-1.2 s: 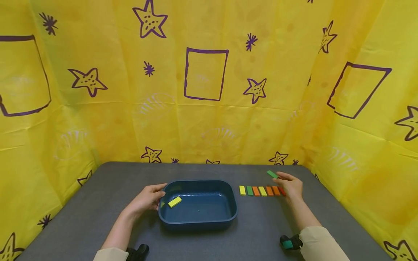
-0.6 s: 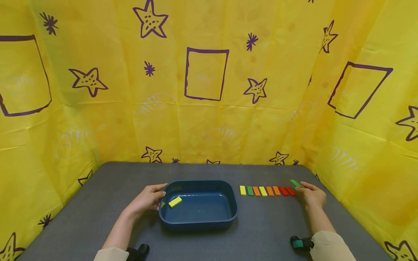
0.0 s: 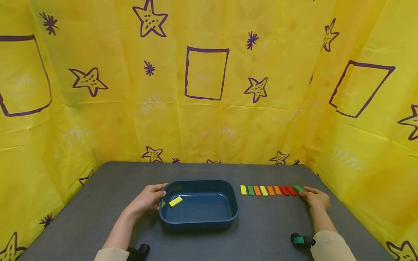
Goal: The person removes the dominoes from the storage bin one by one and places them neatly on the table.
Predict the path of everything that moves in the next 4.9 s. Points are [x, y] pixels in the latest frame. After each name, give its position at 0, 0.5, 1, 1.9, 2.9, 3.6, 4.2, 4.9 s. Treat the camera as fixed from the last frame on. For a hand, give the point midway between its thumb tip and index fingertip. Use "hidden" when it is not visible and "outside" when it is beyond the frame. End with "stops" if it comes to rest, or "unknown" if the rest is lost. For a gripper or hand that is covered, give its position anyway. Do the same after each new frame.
right hand: [300, 192] [300, 192] [301, 191] [266, 168] [205, 179] [176, 188] [174, 197] [175, 207]

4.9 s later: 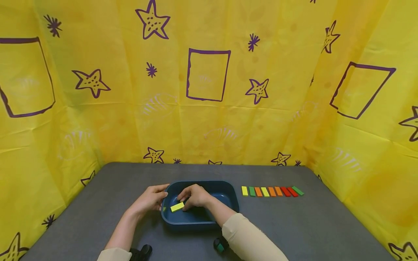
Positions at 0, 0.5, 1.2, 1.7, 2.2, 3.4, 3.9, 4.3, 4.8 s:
yellow domino: [177, 207] [178, 206] [179, 201] [184, 191] [198, 181] [243, 172] [279, 175] [295, 179] [306, 187]
right hand: [177, 207] [177, 207] [178, 198] [184, 190] [199, 180] [245, 173] [281, 177] [295, 182] [308, 189]

